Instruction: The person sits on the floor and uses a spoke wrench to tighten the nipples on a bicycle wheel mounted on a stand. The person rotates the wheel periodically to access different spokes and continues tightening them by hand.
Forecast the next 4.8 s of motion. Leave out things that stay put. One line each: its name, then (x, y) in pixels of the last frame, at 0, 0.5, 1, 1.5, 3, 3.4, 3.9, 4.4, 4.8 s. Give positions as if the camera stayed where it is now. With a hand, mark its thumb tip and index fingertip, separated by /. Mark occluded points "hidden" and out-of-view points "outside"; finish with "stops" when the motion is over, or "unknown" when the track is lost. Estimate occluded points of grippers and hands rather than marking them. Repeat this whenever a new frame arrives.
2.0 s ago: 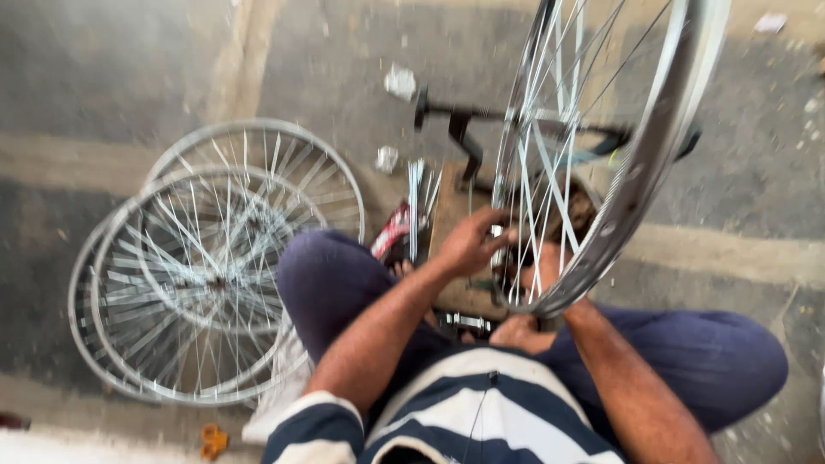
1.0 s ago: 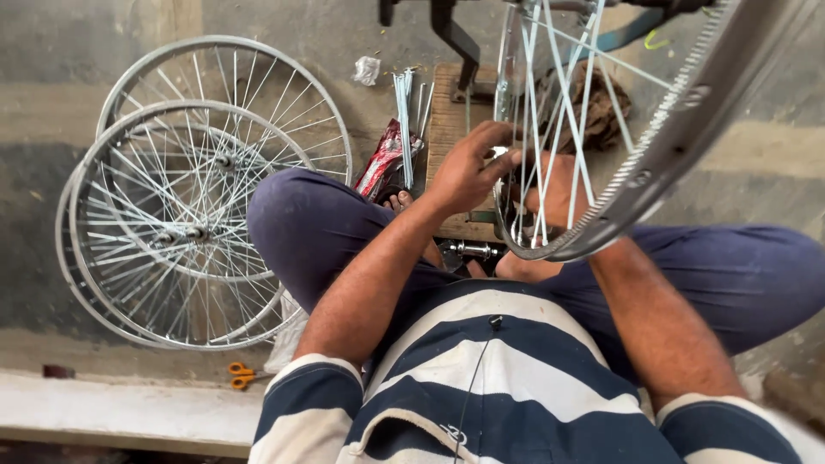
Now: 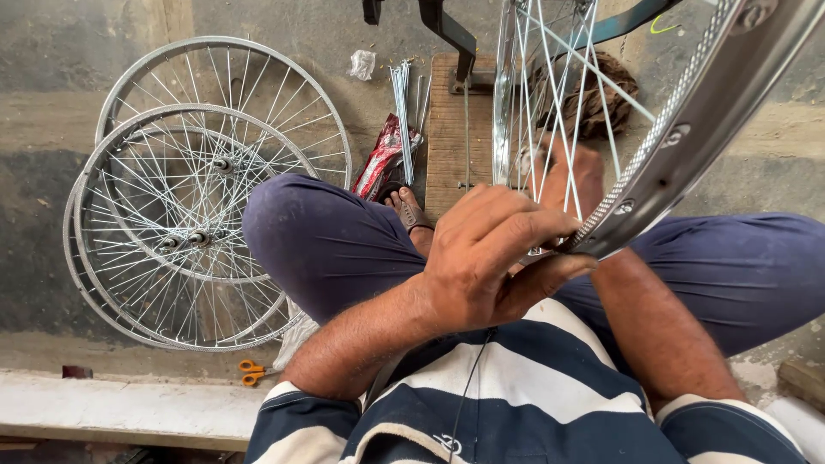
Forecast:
silver spoked bicycle wheel: (619, 90) (616, 81) (614, 84) (617, 85) outside outside (614, 2) outside outside
round metal spoke wrench: (546, 165) (574, 154) (545, 192) hidden hidden hidden (531, 159) (529, 155) (528, 152)
left hand: (582, 272)/(567, 230) (498, 242)/(504, 221) (497, 241)/(503, 217) (500, 242)/(504, 220) (510, 147)/(494, 106) (509, 133)/(491, 94) (523, 133)/(526, 119) (519, 172)/(531, 137) (518, 165)/(505, 134)
right hand: (537, 155)/(542, 139) (572, 158)/(577, 142) (542, 174)/(541, 177) (553, 162)/(549, 185) (521, 180)/(514, 139) (515, 166)/(517, 140) (529, 161)/(521, 143) (534, 170)/(535, 146) (531, 153)/(526, 145)

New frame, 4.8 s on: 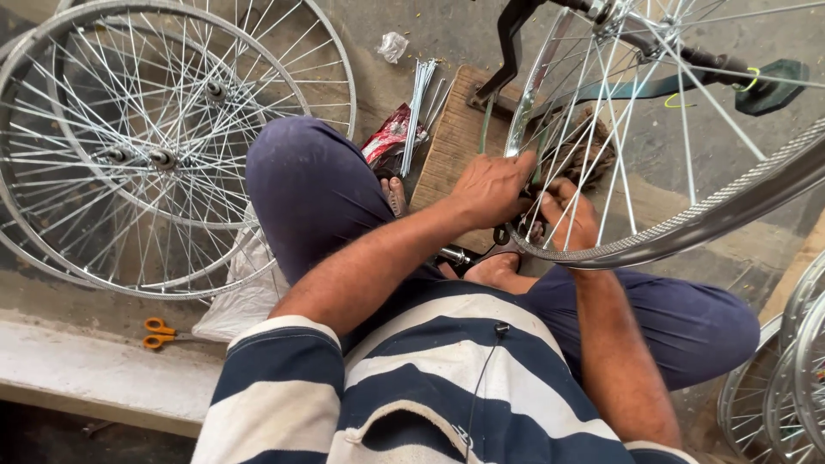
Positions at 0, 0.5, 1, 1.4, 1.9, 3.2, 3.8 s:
silver spoked bicycle wheel: (651, 84) (645, 110) (646, 154) (644, 147) (636, 138) (647, 121) (654, 124)
round metal spoke wrench: (536, 196) hidden hidden hidden hidden (534, 206) (539, 229)
left hand: (524, 204)/(521, 175) (555, 188)/(549, 141) (542, 172)/(540, 158) (534, 198)/(543, 178) (530, 219)/(532, 193) (551, 165)/(547, 117) (561, 181)/(552, 142)
right hand: (540, 197)/(535, 189) (555, 190)/(560, 175) (539, 204)/(537, 179) (541, 205)/(544, 190) (543, 206)/(545, 190) (541, 220)/(537, 197) (534, 225)/(539, 209)

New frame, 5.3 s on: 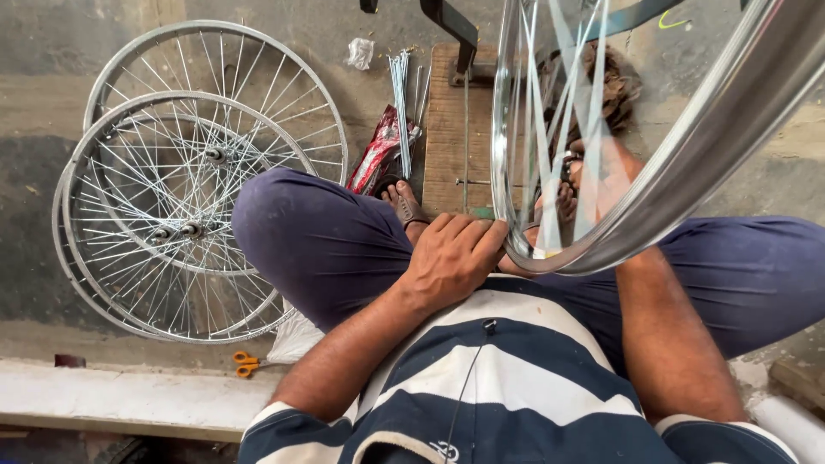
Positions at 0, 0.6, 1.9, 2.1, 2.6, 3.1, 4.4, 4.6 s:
silver spoked bicycle wheel: (619, 97) (617, 100) (603, 95) (602, 85) (629, 40) (626, 40) (634, 29) (629, 34)
round metal spoke wrench: (567, 164) (553, 181) (557, 161) (554, 162) (530, 167) (523, 167) (538, 153) (532, 162)
left hand: (495, 249)/(501, 222) (496, 247)/(501, 223) (505, 254)/(504, 236) (496, 199)/(497, 176) (542, 126)/(521, 77) (543, 124)/(522, 74) (529, 125)/(530, 109) (528, 127)/(530, 111)
right hand: (575, 161)/(577, 147) (551, 186)/(552, 180) (558, 158)/(556, 168) (553, 165)/(550, 147) (525, 169)/(531, 144) (519, 172)/(516, 148) (551, 156)/(538, 131) (526, 174)/(524, 148)

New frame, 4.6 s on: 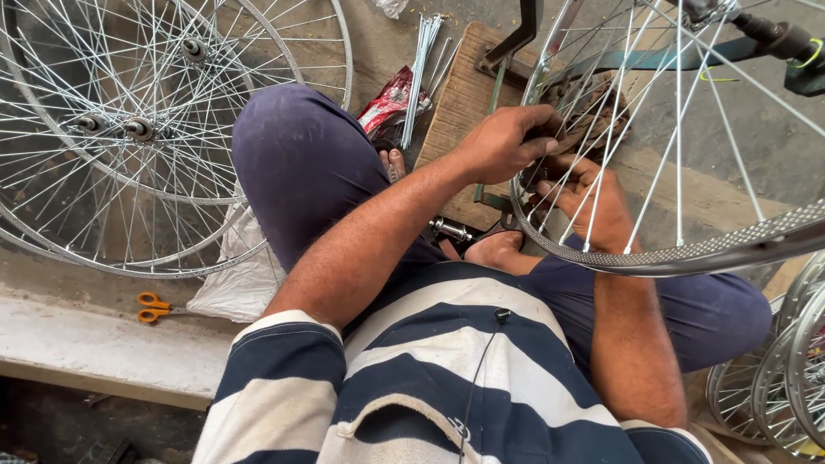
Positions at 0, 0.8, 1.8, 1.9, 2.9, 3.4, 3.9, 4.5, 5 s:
silver spoked bicycle wheel: (670, 97) (674, 87) (675, 87) (675, 87) (678, 90) (678, 91) (685, 98) (702, 27) (657, 17)
left hand: (556, 145)/(558, 132) (541, 197)/(531, 166) (562, 161)/(556, 105) (562, 162)/(556, 105) (563, 161)/(557, 107) (568, 175)/(556, 120) (550, 154)/(562, 136) (520, 198)/(534, 171) (513, 185)/(510, 158)
right hand: (539, 187)/(541, 164) (556, 178)/(553, 166) (541, 175)/(547, 163) (539, 175)/(547, 163) (539, 174)/(542, 160) (536, 196)/(560, 184) (558, 183)/(567, 163) (544, 198)/(546, 178) (518, 185)/(523, 161)

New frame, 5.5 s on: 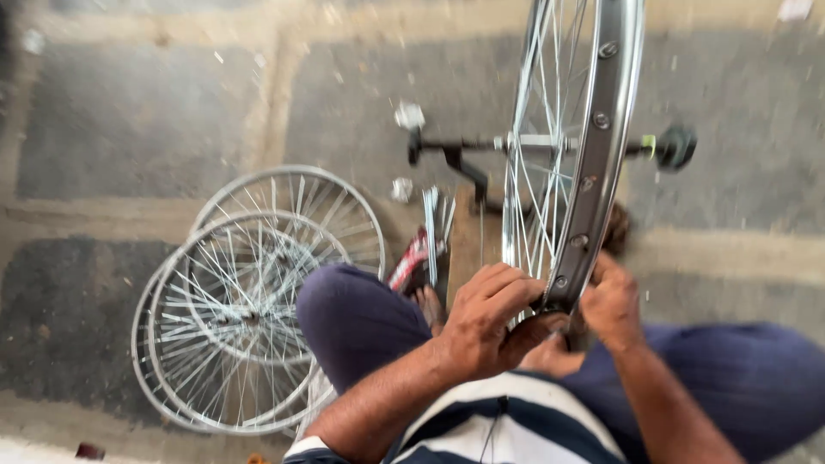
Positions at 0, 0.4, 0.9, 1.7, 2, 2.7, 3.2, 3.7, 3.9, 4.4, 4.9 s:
silver spoked bicycle wheel: (570, 142) (601, 202) (606, 215) (598, 214) (597, 214) (610, 188) (606, 184) (591, 190) (583, 189) (607, 191) (614, 185)
round metal spoke wrench: hidden (579, 275) (574, 283) (565, 281) (566, 277) hidden hidden (542, 297) (554, 301) (541, 270) (541, 269)
left hand: (554, 328)/(543, 299) (511, 330)/(513, 309) (513, 329)/(518, 306) (520, 335)/(520, 314) (523, 339)/(520, 316) (546, 241)/(532, 208) (544, 240)/(531, 210) (547, 251)/(539, 215) (546, 248)/(551, 224) (550, 253)/(534, 209) (540, 242)/(542, 228)
right hand: (575, 277)/(571, 260) (580, 274)/(585, 270) (570, 283)/(568, 284) (562, 275)/(559, 280) (567, 273)/(563, 272) (544, 261)/(540, 244) (532, 267)/(530, 251) (543, 296)/(535, 268) (573, 313)/(550, 283) (522, 281)/(532, 258) (536, 278)/(536, 258)

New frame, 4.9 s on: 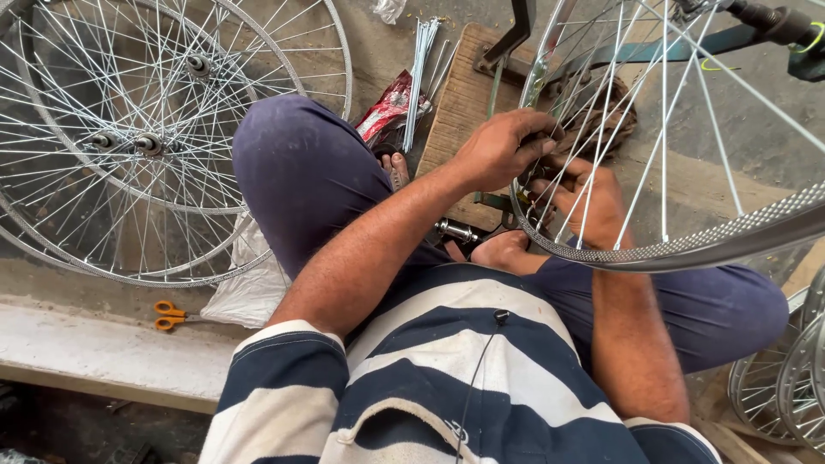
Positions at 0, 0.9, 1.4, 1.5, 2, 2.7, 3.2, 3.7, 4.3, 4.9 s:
silver spoked bicycle wheel: (670, 90) (673, 45) (677, 27) (679, 24) (673, 39) (679, 26) (608, 2) (639, 23) (618, 20) (618, 20)
round metal spoke wrench: (541, 177) (545, 207) (530, 195) (523, 195) (535, 196) hidden hidden hidden (587, 175) (574, 170)
left hand: (550, 144)/(554, 126) (528, 216)/(544, 187) (521, 215)/(533, 186) (524, 217)/(537, 182) (548, 133)/(545, 115) (524, 186)/(535, 158) (507, 179)/(509, 145) (664, 218)/(631, 185) (498, 247)/(505, 231) (520, 261)/(517, 235)
right hand: (534, 187)/(538, 162) (566, 189)/(574, 174) (549, 203)/(547, 182) (537, 198)/(540, 180) (548, 198)/(546, 173) (536, 183)/(538, 168) (508, 173)/(513, 152) (550, 176)/(561, 150) (587, 170)/(592, 159) (577, 169)/(582, 158)

